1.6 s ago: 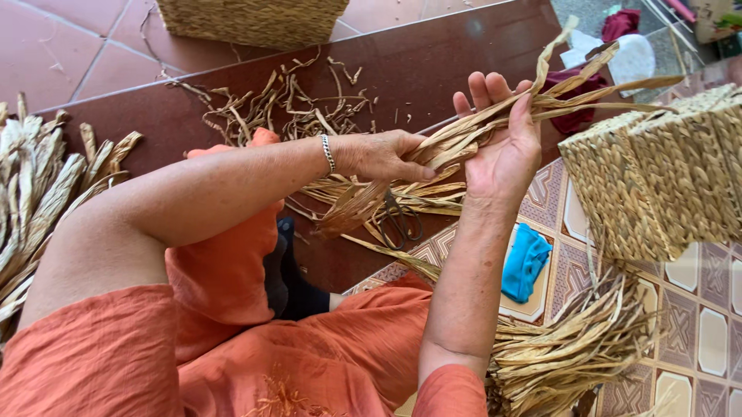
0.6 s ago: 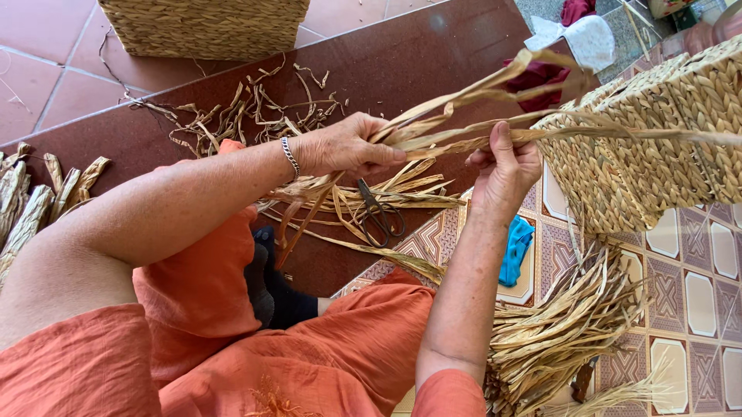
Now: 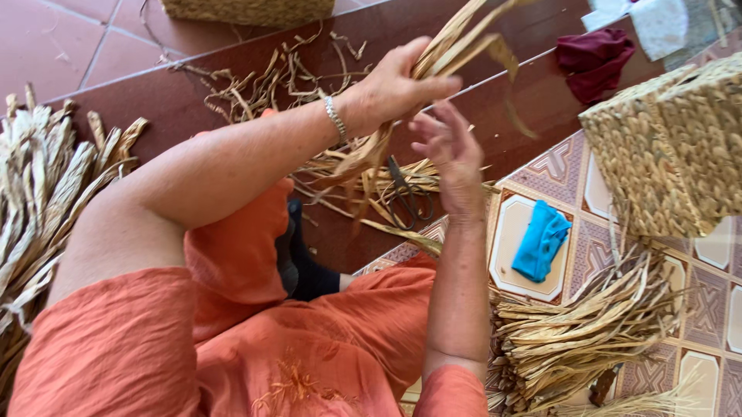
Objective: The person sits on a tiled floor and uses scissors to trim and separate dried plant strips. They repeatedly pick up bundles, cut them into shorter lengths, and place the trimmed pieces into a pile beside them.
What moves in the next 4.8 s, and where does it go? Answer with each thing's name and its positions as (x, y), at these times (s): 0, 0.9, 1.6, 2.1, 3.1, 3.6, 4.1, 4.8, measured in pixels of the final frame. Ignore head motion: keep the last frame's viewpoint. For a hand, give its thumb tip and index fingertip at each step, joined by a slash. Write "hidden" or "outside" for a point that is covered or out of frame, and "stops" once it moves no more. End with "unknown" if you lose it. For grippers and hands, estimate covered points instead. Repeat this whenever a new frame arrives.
thick bundle of dried plant strips: (427, 72) (490, 159) (468, 167) (480, 209) (581, 349) (559, 344) (550, 339) hidden
left hand: (460, 86)/(446, 75) (434, 177)/(435, 174) (421, 194)/(411, 181) (385, 218)/(367, 204) (454, 310)/(459, 308) (497, 362)/(495, 347) (481, 361)/(488, 345) (352, 149)/(358, 149)
right hand: (435, 139)/(439, 105) (550, 134)/(538, 120) (529, 148)/(520, 136) (575, 202)/(563, 196) (707, 369)/(711, 361) (558, 369)/(574, 374) (512, 333)/(550, 350) (532, 339)/(566, 353)

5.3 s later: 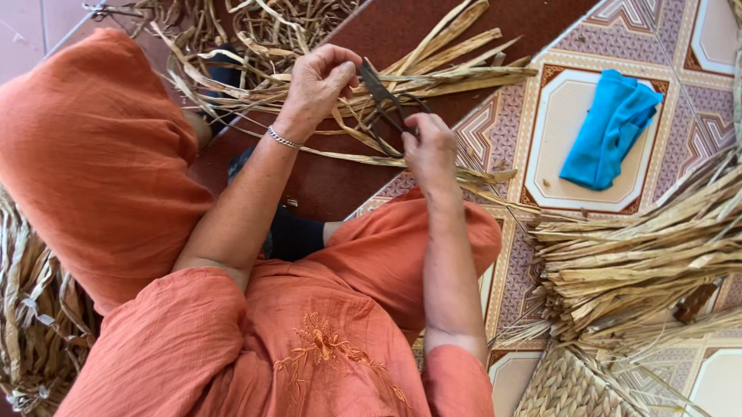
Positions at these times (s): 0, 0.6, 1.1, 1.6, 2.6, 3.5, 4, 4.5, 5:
black metal scissors: (385, 104) (470, 113) (569, 153) (531, 135) (472, 112) (447, 116) (448, 114) (534, 143) (545, 156)
thin bundle of dried plant strips: hidden hidden (323, 101) (312, 96) (307, 103) (307, 102) (306, 102) (324, 114) (325, 114)
left hand: (354, 72)/(360, 70) (391, 165)/(401, 150) (365, 125)/(361, 119) (367, 101)/(369, 96) (435, 77)/(433, 78) (428, 82)/(431, 79) (428, 83)/(431, 81) (431, 125)/(426, 107) (428, 132)/(425, 123)
right hand: (411, 132)/(413, 122) (465, 119)/(486, 110) (594, 157)/(570, 140) (544, 122)/(522, 119) (461, 105)/(458, 91) (439, 111)/(433, 101) (439, 106)/(435, 99) (553, 132)/(521, 119) (536, 135)/(540, 137)

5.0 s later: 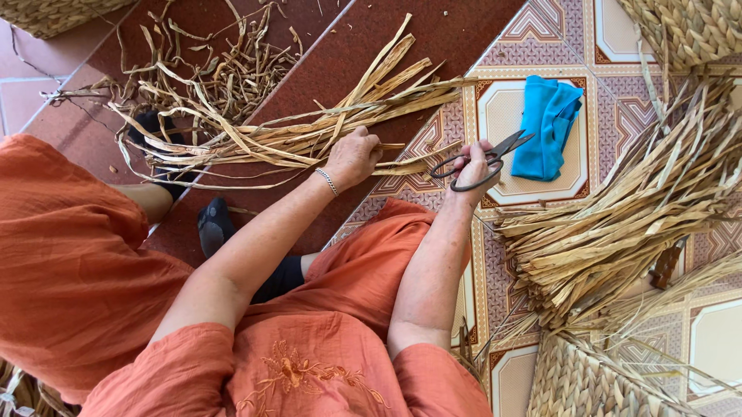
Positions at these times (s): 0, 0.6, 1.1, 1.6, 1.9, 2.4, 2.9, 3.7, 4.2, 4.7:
black metal scissors: (482, 160) (456, 141) (442, 139) (399, 141) (399, 142) (397, 143) (466, 155) (449, 142) (420, 137) (406, 141)
thin bundle of dried plant strips: (284, 156) (280, 157) (284, 156) (265, 150) (266, 151) (267, 151) (274, 157) (281, 163) (276, 149) (274, 146)
left hand: (383, 156)/(378, 149) (377, 147)/(379, 141) (395, 142)/(394, 133) (381, 113)/(386, 108) (384, 115)/(387, 114) (383, 116)/(386, 118) (390, 148)/(384, 140) (388, 148)/(387, 138) (394, 110)/(397, 110) (390, 113)/(391, 107)
right hand: (478, 143)/(483, 144) (442, 131)/(449, 126) (422, 131)/(432, 119) (400, 131)/(383, 126) (395, 132)/(384, 129) (395, 133)/(384, 137) (486, 133)/(459, 134) (426, 132)/(436, 123) (408, 130)/(405, 118) (405, 131)/(392, 128)

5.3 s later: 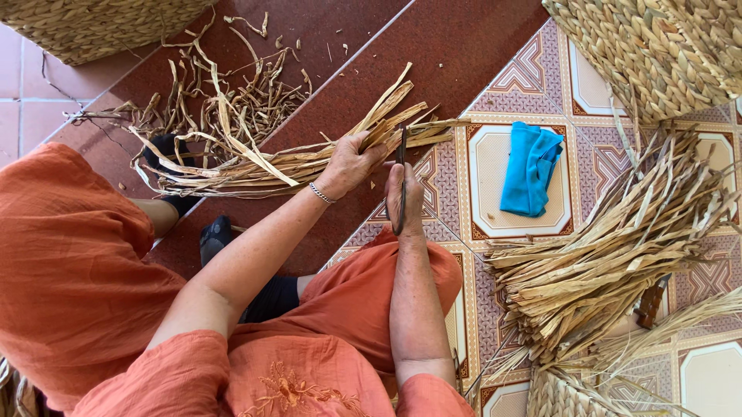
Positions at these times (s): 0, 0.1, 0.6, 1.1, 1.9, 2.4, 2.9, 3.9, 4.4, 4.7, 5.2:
black metal scissors: (401, 174) (403, 172) (412, 174) (446, 176) (460, 183) (474, 184) (420, 173) (358, 138) (393, 90) (417, 79) (406, 98)
thin bundle of dried plant strips: (281, 175) (279, 175) (287, 178) (312, 163) (328, 136) (301, 144) (269, 166) (256, 146) (269, 152) (271, 152) (262, 149)
left hand: (386, 148)/(388, 147) (385, 152)/(387, 150) (392, 170)/(391, 150) (412, 184)/(417, 160) (247, 100)/(262, 101) (196, 80)/(206, 85) (266, 103)/(267, 109) (276, 112)/(275, 103) (297, 129)/(299, 119) (299, 135)/(301, 125) (279, 124)/(290, 123)
right hand: (399, 164)/(388, 171) (401, 164)/(387, 172) (399, 167)/(397, 164) (433, 155)/(428, 159) (467, 163)/(455, 171) (475, 161)/(470, 169) (419, 158)/(407, 151) (359, 115)/(343, 119) (404, 67)/(377, 62) (428, 54)/(401, 55) (412, 72)/(388, 84)

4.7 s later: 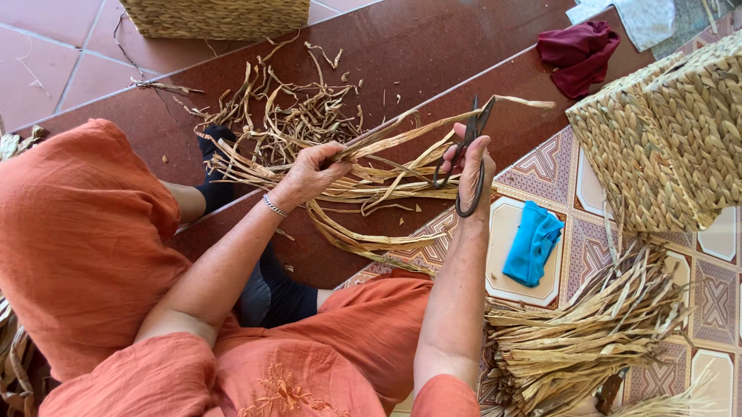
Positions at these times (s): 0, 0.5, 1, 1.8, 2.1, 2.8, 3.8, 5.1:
black metal scissors: (467, 153) (455, 165) (404, 164) (428, 191) (464, 247) (464, 246) (463, 259) (463, 259)
thin bundle of dried plant strips: (321, 174) (319, 171) (321, 176) (309, 179) (307, 177) (295, 182) (443, 181) (428, 195)
left hand: (351, 167)/(354, 159) (342, 154)/(350, 156) (337, 158)/(343, 172) (320, 141)/(327, 133) (284, 120)/(291, 120) (271, 109)/(281, 108) (357, 178)/(362, 173) (375, 240)/(373, 237)
right hand: (486, 139)/(456, 129) (469, 149)/(438, 148) (419, 152)/(388, 147) (416, 186)/(430, 182) (457, 241)/(470, 235) (440, 234)/(460, 227) (425, 201)/(417, 189) (419, 210)/(407, 198)

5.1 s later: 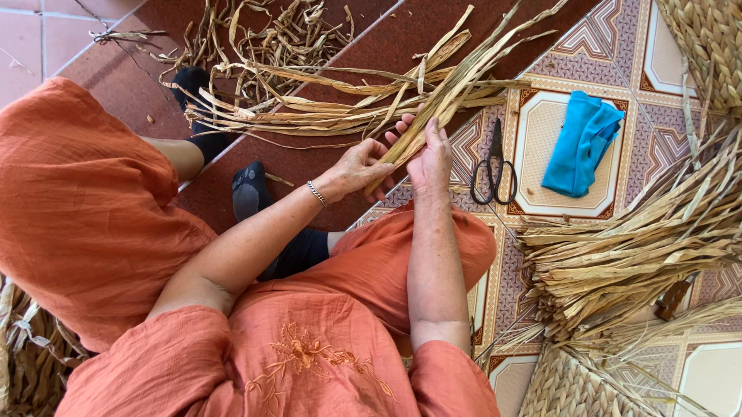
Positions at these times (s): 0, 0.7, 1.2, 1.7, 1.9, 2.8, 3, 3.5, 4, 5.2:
thin bundle of dried plant strips: (446, 98) (443, 152) (406, 182) (397, 200) (397, 194) (411, 184) (448, 192) outside (656, 277) outside
left hand: (390, 164)/(388, 161) (368, 212)/(360, 211) (301, 253)/(299, 258) (255, 272)/(258, 284) (254, 264)/(259, 276) (321, 253)/(330, 225) (340, 272)/(351, 230) (328, 263)/(345, 221) (333, 262)/(348, 224) (361, 144)/(364, 106)
right hand: (438, 120)/(423, 108) (471, 115)/(458, 112) (502, 121)/(485, 124) (530, 135)/(513, 134) (539, 136)/(521, 130) (355, 228)/(352, 209) (411, 228)/(412, 209) outside (615, 286)/(637, 296) outside

